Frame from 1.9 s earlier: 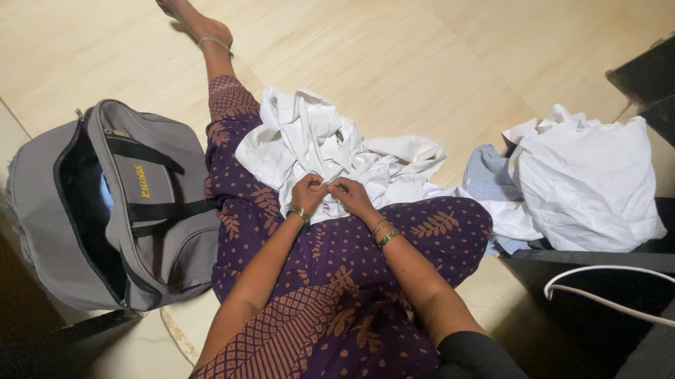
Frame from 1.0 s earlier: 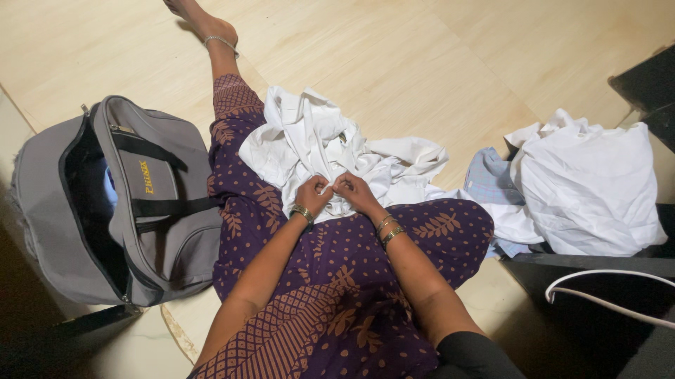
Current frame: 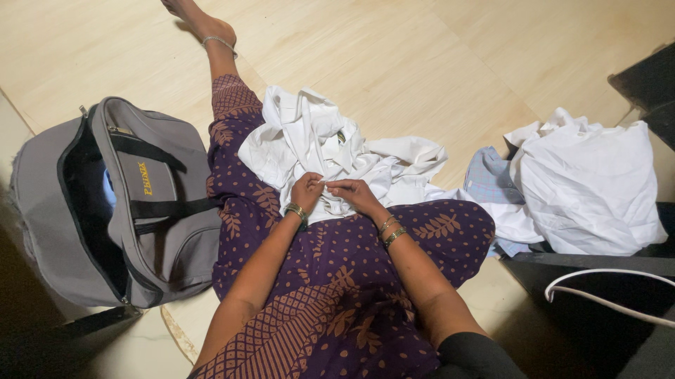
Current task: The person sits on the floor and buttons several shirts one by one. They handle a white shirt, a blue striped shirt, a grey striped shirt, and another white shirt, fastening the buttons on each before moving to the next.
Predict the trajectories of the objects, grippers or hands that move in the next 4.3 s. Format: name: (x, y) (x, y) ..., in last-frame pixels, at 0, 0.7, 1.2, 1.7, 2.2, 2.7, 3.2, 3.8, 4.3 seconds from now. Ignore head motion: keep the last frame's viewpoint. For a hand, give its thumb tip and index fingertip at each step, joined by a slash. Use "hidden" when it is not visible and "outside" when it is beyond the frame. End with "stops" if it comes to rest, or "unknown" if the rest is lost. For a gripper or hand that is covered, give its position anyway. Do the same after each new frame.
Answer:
white button-up shirt: (334, 158) (331, 157) (330, 157) (329, 160) (471, 162) (576, 189) (555, 212) stops
blue striped shirt: (108, 189) (108, 189) (108, 189) (108, 189) (108, 189) (108, 189) (108, 189) (108, 189) (136, 177)
grey duffel bag: (119, 204) (119, 204) (119, 204) (119, 204) (119, 204) (119, 204) (119, 204) (150, 193) (123, 196)
left hand: (323, 183)/(321, 180) (311, 179)/(309, 177) (318, 176)/(317, 174) (347, 216)/(348, 209) (332, 212)/(336, 202) (333, 211)/(338, 205) (67, 189)/(52, 178) (242, 203)/(230, 184) (172, 183)/(159, 157)
right hand: (332, 192)/(327, 185) (326, 198)/(321, 184) (320, 218)/(323, 177) (356, 191)/(357, 174) (535, 189)/(531, 165) (509, 201)/(567, 193) (490, 203)/(491, 209) (379, 195)/(387, 186) (362, 210)/(368, 200)

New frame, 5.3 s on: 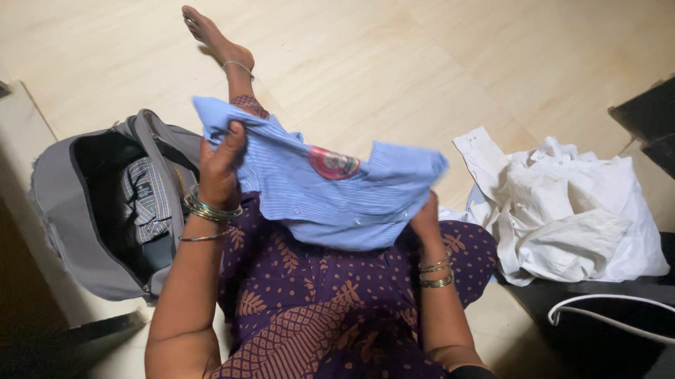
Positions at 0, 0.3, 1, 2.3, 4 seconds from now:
blue striped shirt: (327, 189) (349, 172) (331, 204) (336, 219) (353, 97)
left hand: (237, 121)/(250, 118) (332, 178)/(349, 158) (336, 205)/(347, 199) (331, 237)/(320, 213) (304, 32)/outside
right hand: (402, 190)/(401, 183) (417, 181)/(415, 163) (362, 186)/(355, 186) (325, 290)/(321, 247) (492, 44)/(539, 8)

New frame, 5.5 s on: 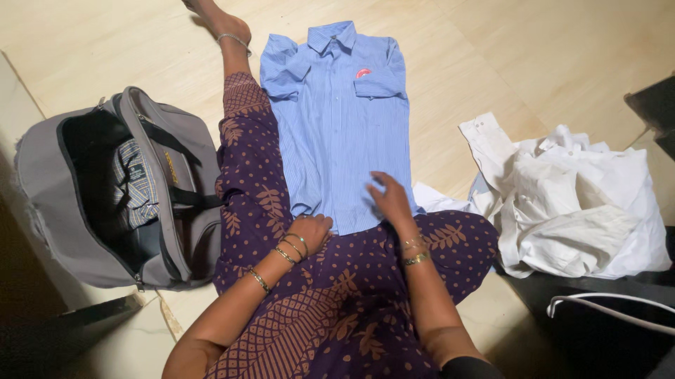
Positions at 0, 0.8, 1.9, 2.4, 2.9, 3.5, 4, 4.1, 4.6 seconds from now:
blue striped shirt: (340, 128) (335, 131) (337, 132) (337, 131) (336, 129) (337, 133) (337, 134) (338, 135) (337, 152)
left hand: (329, 233)/(325, 227) (334, 187)/(328, 191) (332, 201)/(330, 200) (329, 198)/(320, 198) (328, 199)/(322, 196) (341, 208)/(337, 205) (340, 203)/(337, 198) (339, 200)/(335, 197) (335, 196)/(320, 197)
right hand: (367, 187)/(373, 175) (337, 212)/(338, 208) (337, 197)/(336, 197) (330, 204)/(329, 198) (332, 202)/(329, 198) (343, 190)/(338, 205) (342, 192)/(339, 204) (343, 190)/(341, 203) (325, 219)/(329, 218)

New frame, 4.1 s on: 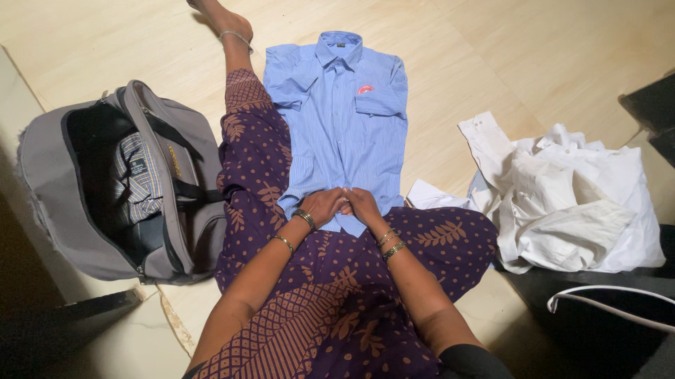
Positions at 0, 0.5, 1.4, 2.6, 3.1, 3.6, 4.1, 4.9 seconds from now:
blue striped shirt: (342, 133) (341, 150) (342, 148) (342, 148) (342, 148) (342, 147) (342, 149) (346, 156)
left hand: (342, 198)/(338, 195) (337, 193)/(323, 194) (337, 194)/(332, 192) (333, 196)/(330, 192) (331, 198)/(332, 195) (330, 195)/(329, 192) (340, 200)/(339, 189) (338, 190)/(331, 185)
right hand: (346, 188)/(344, 201) (328, 216)/(332, 216) (341, 192)/(339, 190) (337, 196)/(338, 194) (337, 198)/(340, 197) (338, 193)/(335, 195) (343, 186)/(340, 198) (343, 188)/(343, 185)

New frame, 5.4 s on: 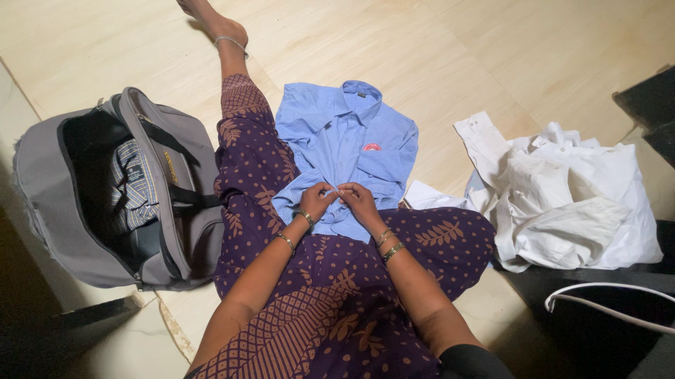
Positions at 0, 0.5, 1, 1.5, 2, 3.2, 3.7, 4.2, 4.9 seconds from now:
blue striped shirt: (344, 161) (344, 161) (343, 162) (342, 163) (343, 165) (341, 171) stops
right hand: (342, 192)/(339, 189) (339, 194)/(341, 194) (338, 198)/(335, 195) (335, 197)/(331, 193) (334, 203)/(332, 200) (328, 211)/(336, 219) (340, 196)/(341, 191) (338, 199)/(337, 197) (334, 199)/(330, 190)

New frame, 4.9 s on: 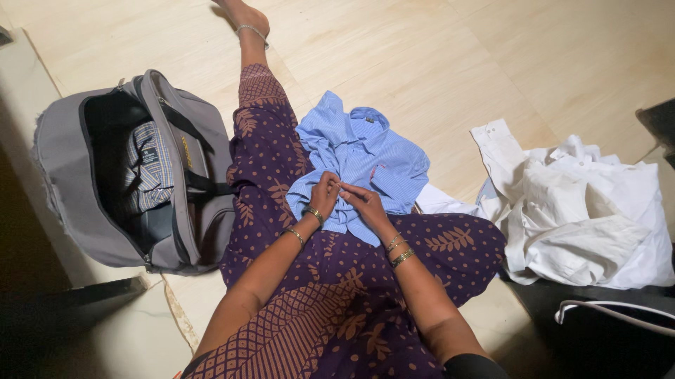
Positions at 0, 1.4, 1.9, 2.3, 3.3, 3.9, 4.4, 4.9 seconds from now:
blue striped shirt: (356, 171) (354, 175) (353, 175) (352, 174) (352, 173) (351, 171) (417, 175) (624, 195)
left hand: (337, 184)/(336, 181) (345, 190)/(345, 186) (346, 193)/(343, 190) (344, 192)/(343, 189) (342, 187)/(337, 182) (339, 180)/(336, 178) (350, 218)/(355, 204) (164, 148)/(163, 138)
right hand: (345, 196)/(341, 185) (355, 189)/(357, 185) (349, 191)/(352, 190) (350, 193)/(353, 191) (347, 196)/(345, 186) (351, 197)/(363, 173) (487, 201)/(523, 183) (531, 208)/(559, 206)

